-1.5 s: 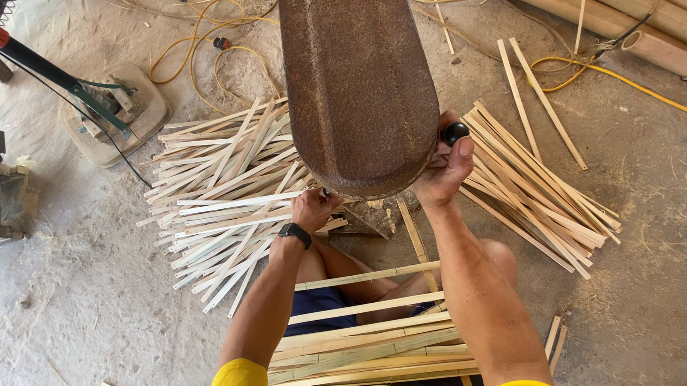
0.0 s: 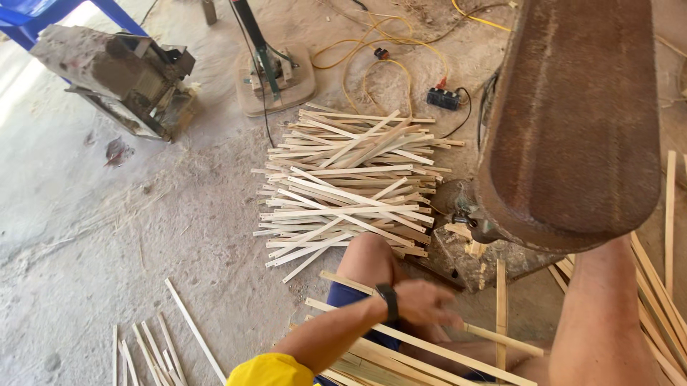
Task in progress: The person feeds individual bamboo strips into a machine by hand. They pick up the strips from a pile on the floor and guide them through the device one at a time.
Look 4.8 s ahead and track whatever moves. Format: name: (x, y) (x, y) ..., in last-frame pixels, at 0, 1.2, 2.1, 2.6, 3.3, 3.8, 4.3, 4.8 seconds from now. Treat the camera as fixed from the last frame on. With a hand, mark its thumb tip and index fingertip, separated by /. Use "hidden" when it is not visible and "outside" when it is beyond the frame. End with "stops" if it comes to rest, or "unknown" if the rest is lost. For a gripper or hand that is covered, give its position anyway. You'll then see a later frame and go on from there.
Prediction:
drill press lever with black knob: hidden hidden (666, 204) (661, 226) hidden hidden hidden hidden
bamboo strip: (432, 314) (368, 211) (367, 207) (364, 205) (348, 206) (338, 196) (345, 183) (359, 201)
left hand: (457, 323)/(454, 304) (422, 232)/(421, 226) (427, 232)/(423, 227) (434, 233)/(430, 228) (440, 237)/(432, 232) (434, 229)/(429, 224) (446, 223)/(441, 219) (454, 341)/(463, 290)
right hand: (601, 145)/(586, 136) (631, 148)/(617, 132) (674, 223)/(647, 191) (610, 245)/(653, 225) (598, 268)/(595, 209) (518, 234)/(511, 194) (476, 213)/(470, 186) (503, 194)/(500, 168)

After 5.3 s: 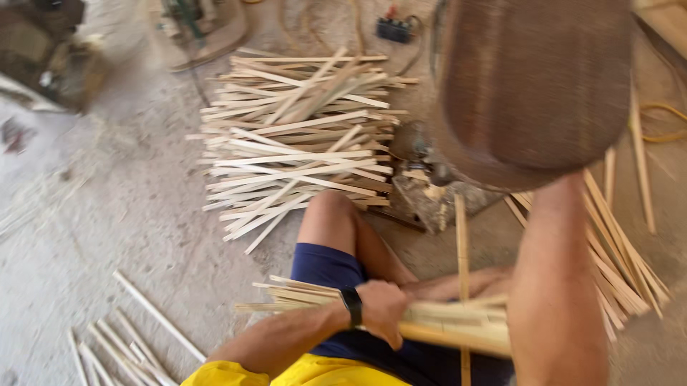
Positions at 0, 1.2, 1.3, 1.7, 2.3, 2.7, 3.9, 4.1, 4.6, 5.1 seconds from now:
drill press lever with black knob: hidden (633, 52) (629, 52) (634, 57) (633, 122) (623, 139) (626, 76) (629, 56) (596, 44) (583, 35)
bundle of bamboo strips: (403, 314) (410, 249) stops
bamboo strip: hidden (341, 173) (334, 167) (333, 165) (340, 158) (340, 157) (338, 157) (334, 156) hidden hidden
left hand: (394, 344)/(390, 316) (398, 187)/(400, 179) (399, 183)/(398, 175) (402, 179)/(396, 177) (402, 178)/(387, 179) (401, 178)/(391, 179) (398, 179)/(392, 176) (389, 170)/(390, 166) (442, 212)/(441, 205) (420, 206)/(418, 204)
right hand: (576, 70)/(575, 44) (617, 79)/(617, 49) (617, 77)/(617, 48) (627, 82)/(613, 55) (628, 136)/(609, 111) (620, 160)/(611, 130) (628, 92)/(596, 73) (633, 68)/(597, 51) (597, 57)/(582, 35) (574, 50)/(564, 24)

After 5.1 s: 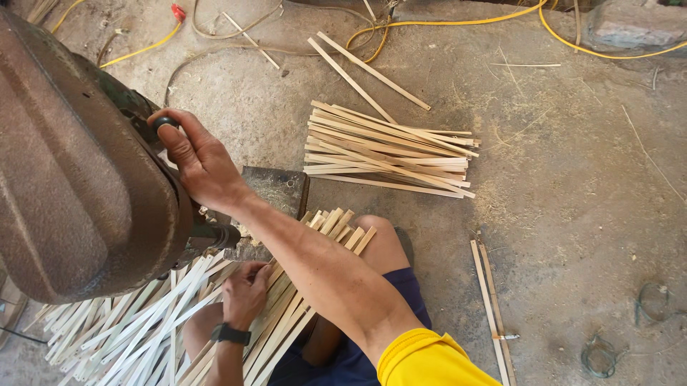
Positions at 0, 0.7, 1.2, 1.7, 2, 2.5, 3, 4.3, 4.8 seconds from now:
drill press lever with black knob: (164, 124) (189, 118) (194, 118) (211, 137) (227, 157) (240, 173) (195, 121) (198, 121) (211, 135)
bamboo strip: (231, 287) (203, 296) (178, 310) (172, 308) (175, 304) (180, 302) (181, 305) hidden hidden
left hand: (267, 269)/(266, 268) (238, 270)/(235, 263) (235, 269)/(226, 282) (229, 270)/(226, 270) (234, 263)/(230, 262) (235, 261)/(232, 263) (235, 258)/(227, 256) (223, 274)/(223, 268) (229, 269)/(229, 267)
right hand: (166, 138)/(148, 127) (193, 126)/(173, 124) (201, 126)/(183, 123) (220, 146)/(200, 137) (239, 164)/(219, 156) (249, 180)/(233, 171) (205, 130)/(188, 129) (202, 132)/(188, 134) (218, 143)/(198, 138)

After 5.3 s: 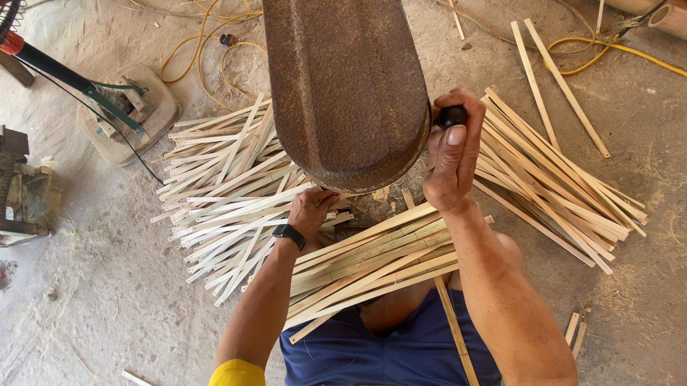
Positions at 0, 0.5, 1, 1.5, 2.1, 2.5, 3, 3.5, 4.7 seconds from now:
drill press lever with black knob: (452, 116) (459, 139) (427, 43) (428, 48) (433, 47) (435, 47) (435, 48) (450, 89) (443, 60)
bamboo strip: hidden hidden (359, 228) (343, 235) (334, 239) (277, 218) (276, 209) stops
left hand: (335, 198)/(336, 194) (336, 198)/(334, 196) (304, 182)/(303, 180) (376, 221)/(372, 223) (371, 226)/(368, 223) (342, 207)/(344, 200) (340, 198)/(337, 195) stops
right hand: (461, 129)/(440, 106) (463, 152)/(449, 129) (427, 51)/(404, 51) (430, 58)/(407, 53) (433, 60)/(409, 55) (435, 61)/(411, 58) (434, 60)/(411, 54) (452, 100)/(434, 87) (446, 73)/(424, 69)

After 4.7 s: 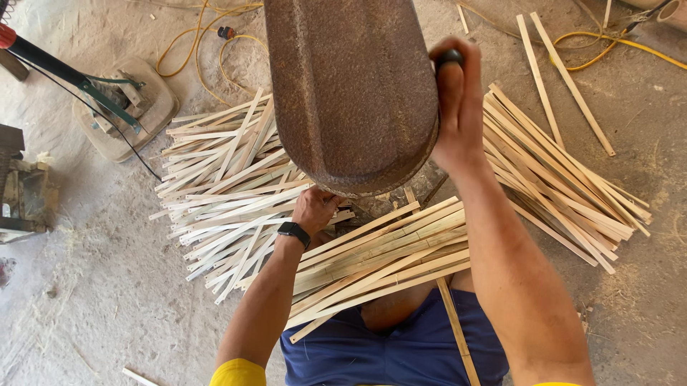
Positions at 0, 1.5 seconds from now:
bamboo strip: (277, 206) (276, 162)
bamboo strip: (341, 239) (276, 204)

